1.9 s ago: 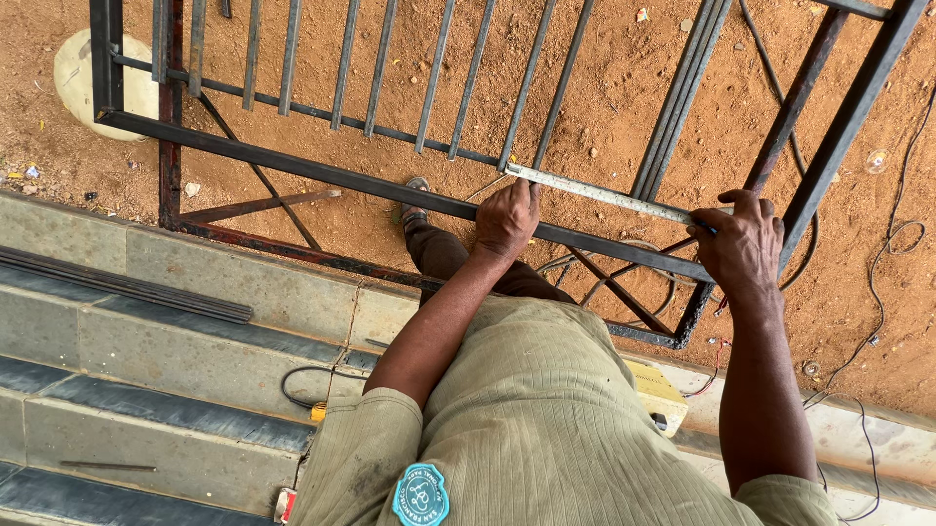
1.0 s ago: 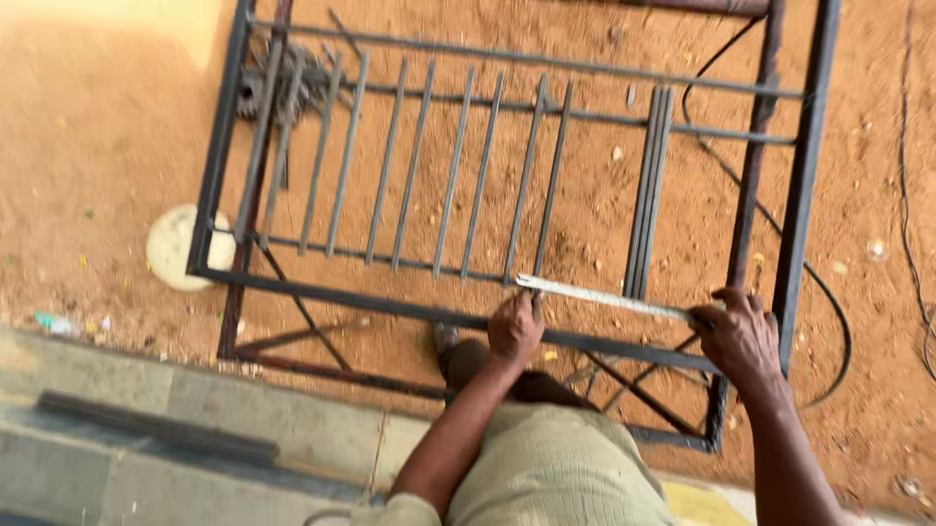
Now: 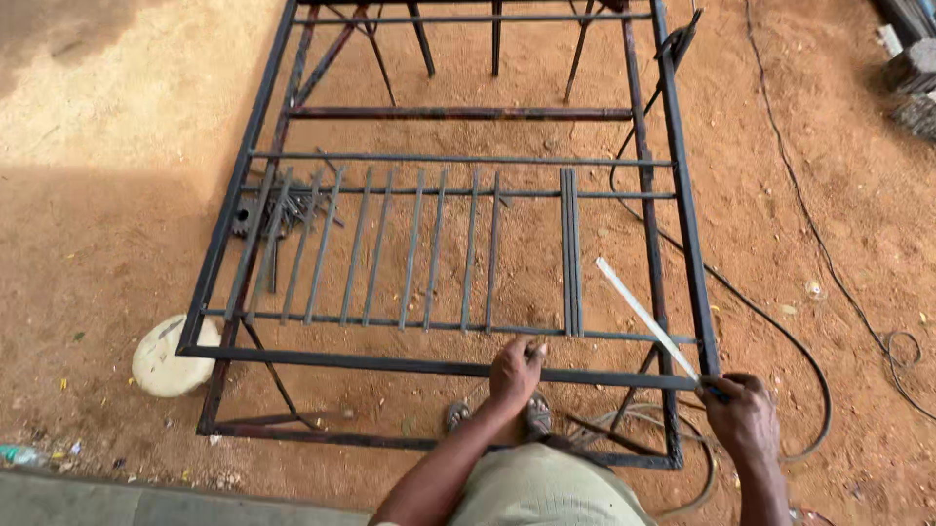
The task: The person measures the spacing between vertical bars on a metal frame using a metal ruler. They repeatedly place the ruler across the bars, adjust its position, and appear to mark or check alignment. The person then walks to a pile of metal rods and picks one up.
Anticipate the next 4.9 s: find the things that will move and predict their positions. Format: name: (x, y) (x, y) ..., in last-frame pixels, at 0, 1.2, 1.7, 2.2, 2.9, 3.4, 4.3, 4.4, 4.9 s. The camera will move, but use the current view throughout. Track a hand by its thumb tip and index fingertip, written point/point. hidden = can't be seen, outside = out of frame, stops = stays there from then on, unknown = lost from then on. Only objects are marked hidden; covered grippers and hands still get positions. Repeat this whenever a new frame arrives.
blue tape measure with extended metal blade: (661, 336) (676, 316) (667, 297) (658, 300) (649, 306) (608, 307) (575, 321) stops
grey square steel bar: (565, 251) (515, 236) (516, 235) (516, 233) (511, 236) (508, 232) (512, 249) stops
left hand: (543, 350)/(534, 344) (518, 317)/(524, 324) (507, 315)/(528, 323) (518, 319)/(520, 325) (517, 323)/(527, 328) (525, 325)/(530, 329) (525, 334)/(531, 331) stops
right hand: (697, 391)/(707, 381) (720, 376)/(727, 363) (721, 354)/(725, 342) (716, 356)/(719, 344) (704, 349)/(707, 336) (670, 319)/(670, 308) (633, 324)/(630, 313) stops

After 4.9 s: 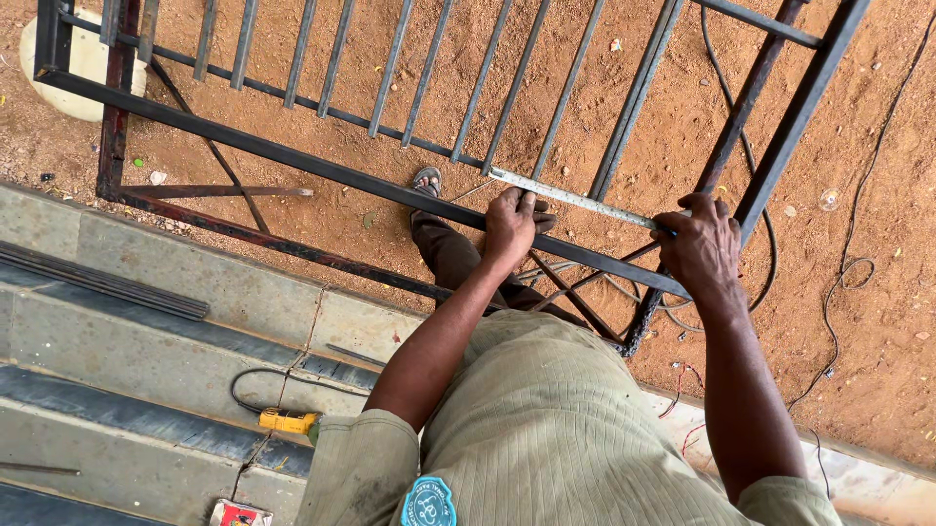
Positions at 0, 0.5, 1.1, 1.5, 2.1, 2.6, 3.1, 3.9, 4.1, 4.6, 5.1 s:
blue tape measure with extended metal blade: (592, 206) (591, 208) (590, 211) (607, 194) (686, 215) (684, 212) (668, 215) (633, 231) (620, 234) (639, 235) (623, 235)
grey square steel bar: (569, 88) (572, 88) (584, 80) (590, 81) stops
left hand: (531, 196)/(539, 196) (531, 199)/(538, 196) (530, 199)/(536, 199) (534, 201)/(541, 201) (598, 198)/(584, 193) (572, 189)/(565, 186) (563, 196)/(566, 207) (563, 217)/(566, 223) stops
right hand: (654, 234)/(657, 221) (653, 236)/(654, 226) (651, 237)/(652, 228) (663, 237)/(669, 226) (714, 284)/(723, 275) (706, 286)/(719, 276) (698, 277)/(707, 267) (689, 273)/(696, 261) (683, 273)/(688, 263) (688, 283)/(697, 272) (685, 274)/(689, 264)

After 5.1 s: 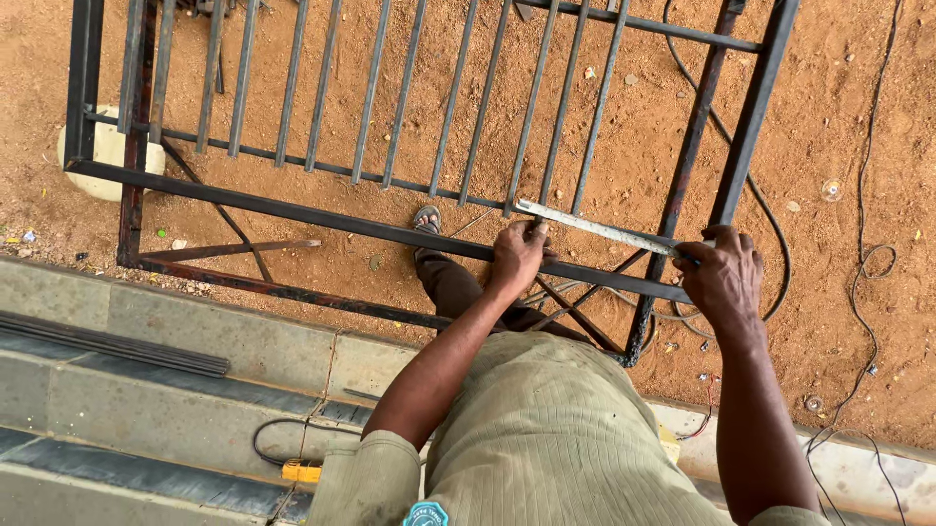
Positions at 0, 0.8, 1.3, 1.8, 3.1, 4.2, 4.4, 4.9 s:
blue tape measure with extended metal blade: (610, 232) (606, 237) (607, 238) (607, 239) (640, 212) (603, 245) stops
grey square steel bar: (563, 105) (564, 116) (568, 114) (569, 116) (572, 124) (565, 125) stops
right hand: (677, 263)/(680, 252) (673, 260)/(674, 250) (672, 259)/(674, 251) (673, 260)/(674, 252) (695, 260)/(700, 248) (663, 268)/(668, 259) stops

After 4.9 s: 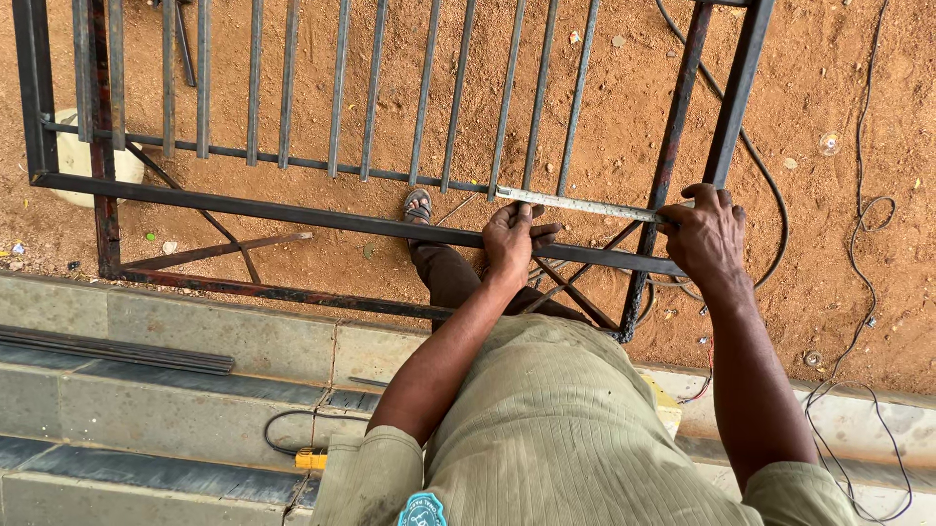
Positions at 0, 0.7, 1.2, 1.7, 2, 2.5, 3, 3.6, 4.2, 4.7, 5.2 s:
blue tape measure with extended metal blade: (594, 207) (595, 209) (595, 209) (606, 195) (648, 184) (665, 195) (658, 202) (631, 210) (612, 205) stops
grey square steel bar: (579, 88) (579, 88) (579, 88) (579, 88) (579, 88) (588, 86) (608, 90) (590, 102) stops
left hand: (526, 207)/(533, 202) (525, 210)/(532, 206) (525, 212)/(530, 207) (528, 216)/(534, 214) (562, 219)/(562, 229) (565, 184)/(560, 178) (595, 204)/(572, 198) (572, 223)/(556, 222) (566, 220)/(566, 231) (563, 220)/(563, 227) (565, 222)/(559, 227)
right hand: (659, 226)/(661, 217) (659, 224)/(661, 217) (665, 220)/(661, 214) (672, 217)/(673, 208) (701, 230)/(706, 217) (708, 246)/(715, 237) (701, 248)/(709, 238) (694, 231)/(695, 222) (677, 218)/(675, 210) stops

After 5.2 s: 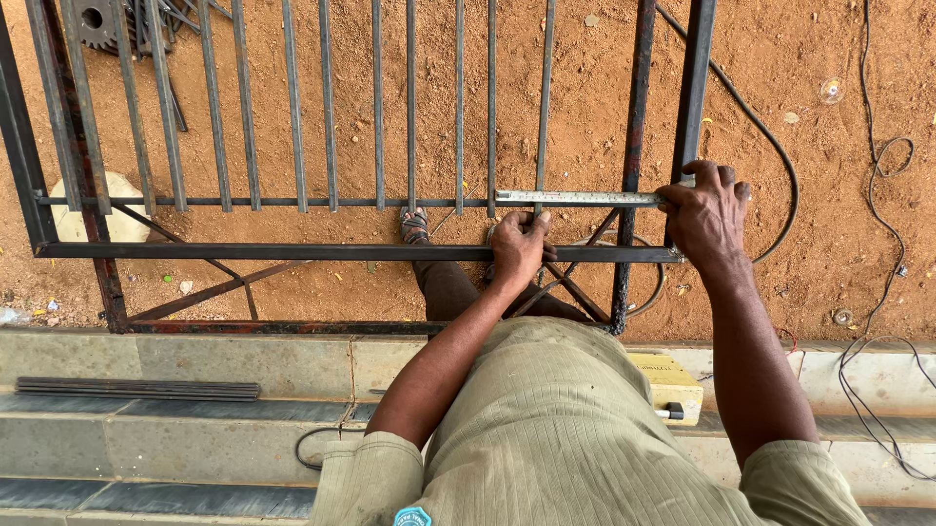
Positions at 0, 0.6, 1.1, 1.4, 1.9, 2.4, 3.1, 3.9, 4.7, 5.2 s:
blue tape measure with extended metal blade: (595, 197) (596, 198) (592, 198) (592, 199) (590, 198) (589, 199) (590, 198) (590, 198) (591, 198) (576, 196)
left hand: (546, 217)/(541, 223) (538, 212)/(544, 217) (539, 211)/(543, 221) (538, 212)/(545, 222) (538, 210)/(545, 219) (537, 213)/(545, 219) (539, 214)/(547, 225) (538, 212)/(546, 221) (539, 211)/(545, 216) (502, 225)/(511, 230)

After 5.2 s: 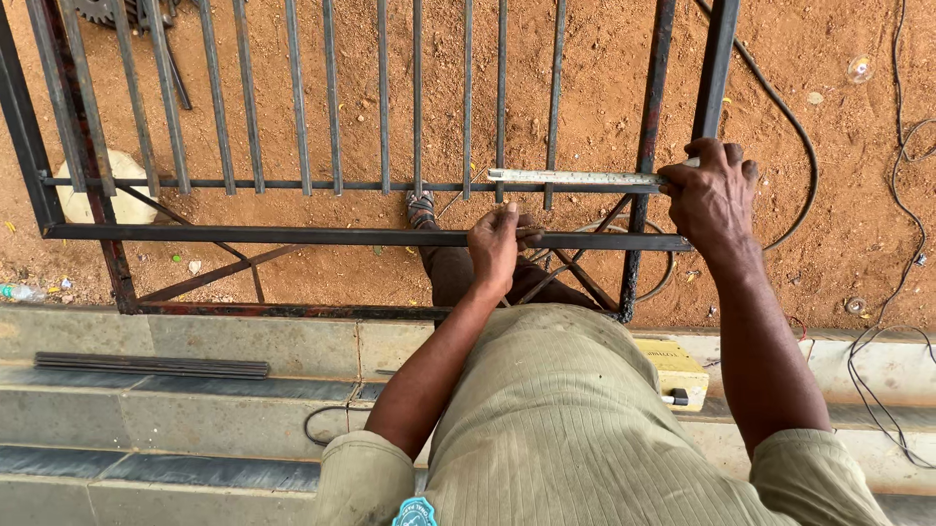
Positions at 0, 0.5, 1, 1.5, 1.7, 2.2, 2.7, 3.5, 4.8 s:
blue tape measure with extended metal blade: (589, 178) (577, 180) (578, 179) (677, 174) (626, 203) (524, 164) (550, 137) (425, 102) hidden
grey square steel bar: (502, 85) (505, 85) (506, 82) (508, 55) stops
left hand: (512, 208)/(521, 213) (501, 205)/(509, 202) (501, 208)/(510, 205) (591, 293)/(554, 215) (548, 261)/(535, 215) (411, 173)/(399, 167) (429, 147)/(420, 139) (403, 145)/(358, 108) (367, 349)/(362, 350)
right hand: (665, 185)/(662, 177) (646, 184)/(644, 178) (645, 187)/(645, 178) (588, 205)/(588, 202) (563, 214)/(546, 220) (594, 154)/(579, 163) (629, 141)/(615, 145) (630, 182)/(618, 180) (450, 167)/(479, 128)

